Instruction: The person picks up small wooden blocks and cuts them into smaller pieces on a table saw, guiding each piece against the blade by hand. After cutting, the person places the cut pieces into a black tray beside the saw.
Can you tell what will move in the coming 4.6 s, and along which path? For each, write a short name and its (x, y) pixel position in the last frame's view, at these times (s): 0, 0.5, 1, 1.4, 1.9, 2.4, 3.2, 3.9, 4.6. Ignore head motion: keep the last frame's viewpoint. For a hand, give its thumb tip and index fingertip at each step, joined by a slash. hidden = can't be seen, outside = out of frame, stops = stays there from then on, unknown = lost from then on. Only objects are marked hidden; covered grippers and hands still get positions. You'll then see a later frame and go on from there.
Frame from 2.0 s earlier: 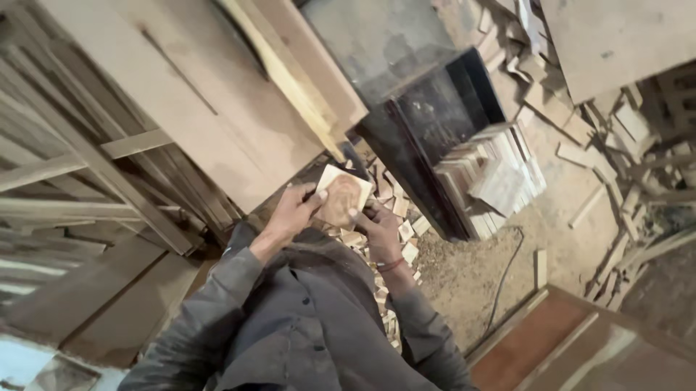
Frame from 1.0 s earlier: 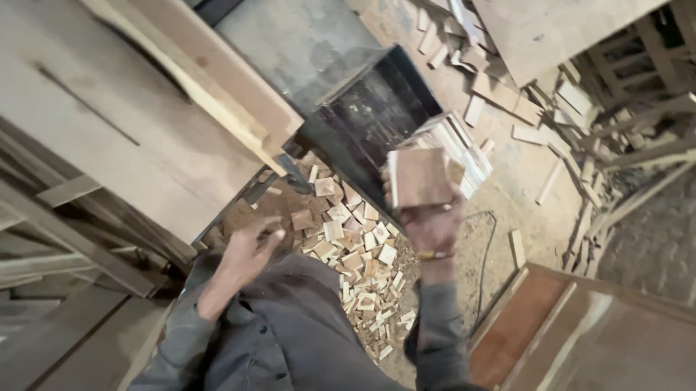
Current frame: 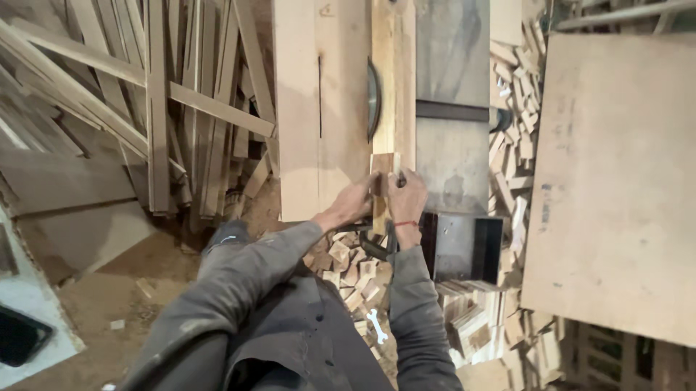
brown wooden block with pale edges: (384, 173) (389, 177) (389, 160) (386, 151) (392, 143) (395, 135) (399, 125) (403, 183) (361, 91)
left hand: (371, 194)/(377, 173) (386, 208)/(386, 180) (384, 194)/(386, 163) (385, 180)/(386, 157) (396, 195)/(397, 159) (400, 186)/(399, 151) (404, 178)/(408, 141) (375, 194)/(375, 172) (363, 90)/(354, 88)
right hand: (392, 173)/(400, 175) (396, 181)/(406, 185) (398, 166)/(407, 168) (397, 156)/(405, 156) (403, 144)/(413, 146) (407, 137)/(417, 138) (408, 126)/(419, 127) (419, 185)/(422, 183) (397, 253)/(400, 239)

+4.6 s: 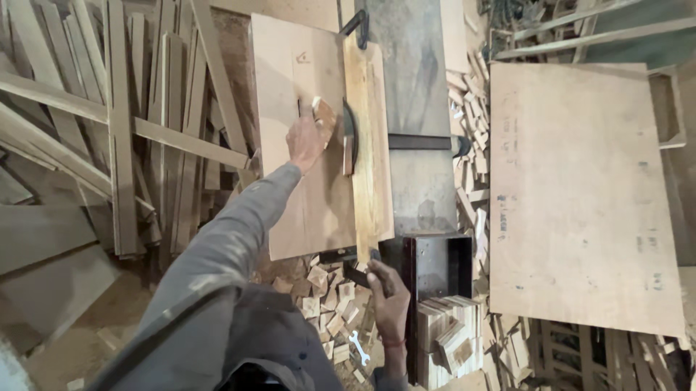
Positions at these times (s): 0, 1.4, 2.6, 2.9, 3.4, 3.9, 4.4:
brown wooden block with pale edges: (323, 119) (363, 200) (355, 174) (353, 171) (355, 165) (353, 159) (355, 157)
left hand: (325, 118)/(315, 116) (353, 223)/(361, 201) (352, 204)/(353, 177) (366, 222)/(356, 186) (367, 215)/(356, 182) (366, 208)/(360, 172) (373, 209)/(361, 172)
right hand: (371, 277)/(372, 263) (371, 193)/(378, 194) (363, 174)/(371, 177) (363, 169)/(372, 171) (367, 162)/(374, 164) (367, 155)/(374, 158) (368, 152)/(377, 156)

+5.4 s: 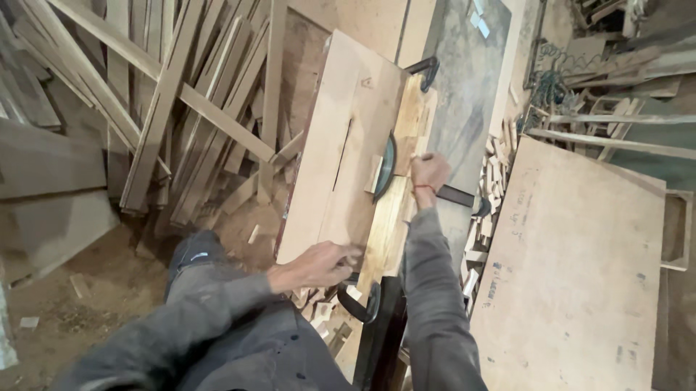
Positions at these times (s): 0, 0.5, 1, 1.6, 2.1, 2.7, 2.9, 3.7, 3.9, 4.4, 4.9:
brown wooden block with pale edges: (408, 155) (350, 249) (340, 253) (351, 275) (344, 281) (352, 264) (354, 259) (378, 220) (375, 229) (381, 225) (378, 224)
left hand: (344, 268)/(359, 252) (341, 255)/(337, 244) (329, 254)/(333, 248) (342, 263)/(346, 262) (328, 260)/(336, 261) (336, 269)/(337, 261) (335, 269)/(338, 259) (363, 243)/(370, 227) (363, 237)/(356, 229) (364, 243)/(370, 225) (370, 259)/(376, 231)
right hand: (414, 151)/(422, 156) (364, 274)/(374, 262) (363, 300)/(369, 291) (355, 292)/(366, 275) (359, 292)/(362, 278) (368, 276)/(368, 269) (365, 272)/(363, 263) (386, 225)/(390, 227) (380, 244)/(385, 238) (385, 232)/(393, 232) (385, 232)/(392, 232)

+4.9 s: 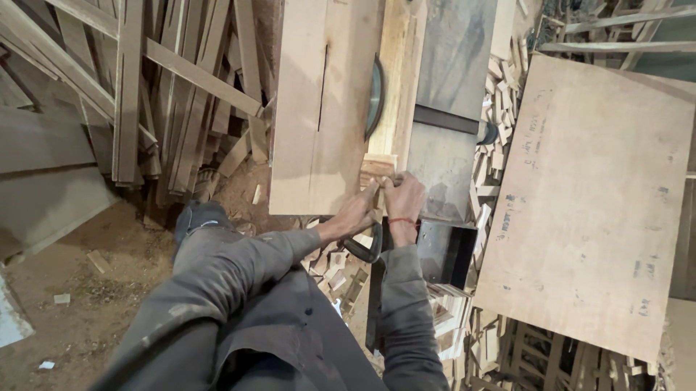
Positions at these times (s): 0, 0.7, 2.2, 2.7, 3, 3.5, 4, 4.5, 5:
brown wooden block with pale edges: (377, 172) (378, 153) (382, 131) (392, 109) (406, 139) (341, 132) (346, 204) (369, 176) (381, 165)
left hand: (372, 209)/(376, 179) (379, 191)/(377, 157) (386, 176)/(382, 136) (380, 198)/(386, 169) (337, 196)/(341, 170) (326, 141)/(333, 130) (334, 210)/(335, 206) (334, 189)/(333, 173) (376, 195)/(380, 162)
right hand: (385, 179)/(392, 178) (386, 155)/(394, 154) (387, 132)/(397, 131) (392, 112)/(403, 110) (420, 154)/(427, 150) (360, 244)/(368, 228) (339, 241)/(339, 232) (376, 181)/(384, 183) (387, 172)/(395, 175)

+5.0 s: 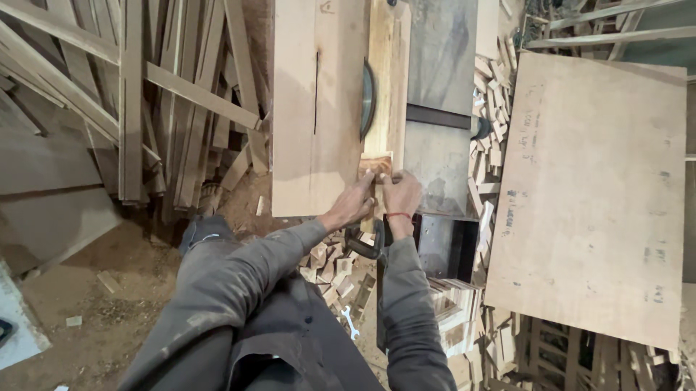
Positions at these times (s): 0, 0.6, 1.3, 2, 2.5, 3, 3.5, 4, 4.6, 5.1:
brown wooden block with pale edges: (376, 168) (372, 162) (370, 139) (369, 132) (376, 121) (396, 159) (334, 142) (341, 294) (435, 321) (444, 324)
left hand: (374, 198)/(375, 166) (375, 203)/(371, 169) (379, 179)/(371, 141) (383, 181)/(378, 138) (391, 172)/(386, 133) (366, 192)/(369, 161) (316, 169)/(317, 153) (320, 272)/(323, 263) (301, 260)/(307, 249) (346, 262)/(346, 250)
right hand: (383, 175)/(391, 178) (379, 167)/(388, 171) (381, 143)/(389, 144) (381, 135)/(390, 139) (385, 126)/(394, 129) (403, 169)/(416, 172) (353, 264)/(356, 253) (334, 303)/(336, 296) (422, 304)/(432, 326) (403, 285)/(388, 260)

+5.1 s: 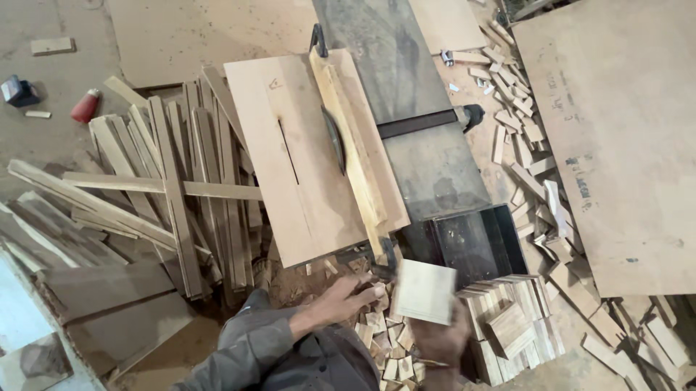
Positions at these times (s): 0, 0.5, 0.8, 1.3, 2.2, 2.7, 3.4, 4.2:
pale square wooden block: (424, 291) (363, 273) (363, 264) (361, 266) (366, 253) (367, 253) (371, 253) (368, 268)
left hand: (380, 291)/(381, 280) (348, 278)/(348, 263) (342, 277)/(344, 259) (327, 255)/(327, 231) (348, 255)/(353, 244) (352, 273)/(351, 250) (349, 269)/(351, 251) (342, 251)/(352, 245)
right hand: (455, 298)/(432, 277) (387, 270)/(378, 259) (390, 262)/(382, 260) (387, 271)/(378, 258) (384, 260)/(384, 251) (382, 262)/(379, 253) (382, 269)/(388, 256) (384, 264)/(395, 257)

